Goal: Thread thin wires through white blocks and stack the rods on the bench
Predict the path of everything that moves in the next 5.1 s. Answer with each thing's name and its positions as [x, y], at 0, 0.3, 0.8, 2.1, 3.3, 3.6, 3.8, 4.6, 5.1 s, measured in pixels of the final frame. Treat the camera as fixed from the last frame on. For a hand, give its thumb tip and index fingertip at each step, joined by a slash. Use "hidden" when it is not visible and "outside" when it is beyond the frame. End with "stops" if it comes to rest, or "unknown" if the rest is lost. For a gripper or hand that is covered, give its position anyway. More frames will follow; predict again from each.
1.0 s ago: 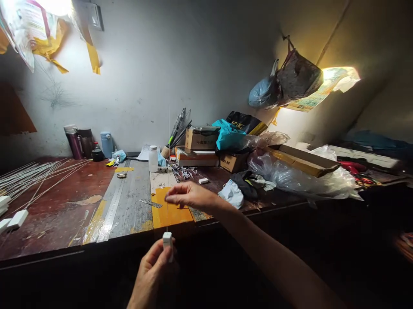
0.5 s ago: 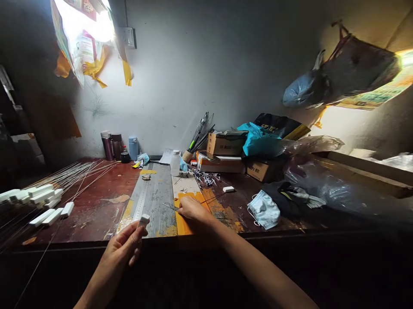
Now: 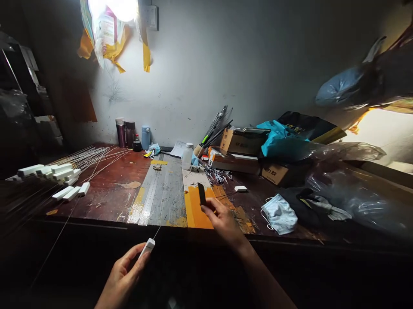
white block on a thin wire: [148, 249] [161, 265] [169, 275] [199, 249] [204, 242] [205, 242] [204, 242] [157, 229] [149, 234]
flat metal blade: [202, 194] [195, 221] [191, 231] [220, 220] [211, 223] [209, 224] [208, 224] [184, 194] [182, 199]
left hand: [152, 253]/[152, 247] [164, 268]/[166, 259] [169, 277]/[175, 268] [195, 256]/[192, 261] [203, 247]/[197, 253] [204, 247]/[198, 254] [202, 249]/[197, 254] [160, 232]/[157, 228] [148, 236]/[149, 231]
right hand: [202, 205]/[199, 206] [201, 235]/[199, 232] [199, 246]/[194, 237] [231, 233]/[228, 234] [223, 234]/[220, 237] [222, 236]/[219, 239] [220, 236]/[217, 238] [192, 199]/[188, 201] [202, 193]/[195, 189]

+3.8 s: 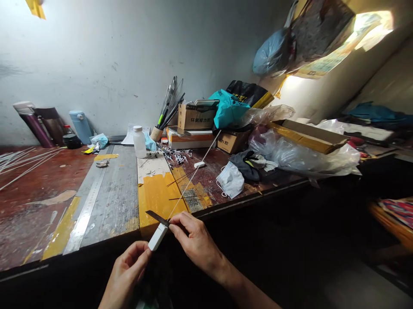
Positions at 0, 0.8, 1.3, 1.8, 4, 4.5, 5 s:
white block on a thin wire: [158, 237] [95, 247] [80, 259] [118, 263] [23, 266] [38, 292] outside
flat metal blade: [157, 218] [129, 190] [130, 195] stops
left hand: [154, 247]/[152, 252] [94, 252]/[100, 242] [72, 266]/[86, 252] [108, 257]/[123, 253] [20, 266]/[35, 246] unknown
right hand: [173, 226]/[169, 229] [141, 192]/[138, 197] [154, 182]/[148, 179] [191, 197]/[187, 200] [173, 241]/[170, 256] [175, 255]/[156, 281] [88, 232]/[97, 218]

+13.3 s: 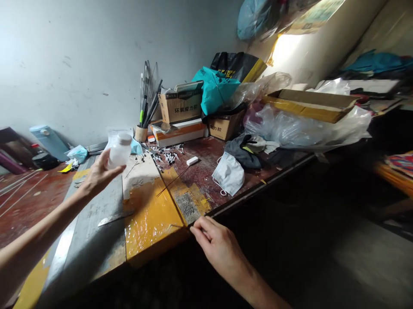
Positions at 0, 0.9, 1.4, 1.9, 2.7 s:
small translucent bottle with white cap: [120, 152] hidden hidden [139, 212] [138, 214]
right hand: [193, 230]/[194, 240] [190, 235]/[189, 242] [191, 237]/[189, 244] [188, 241]/[186, 247] [187, 241]/[188, 245]

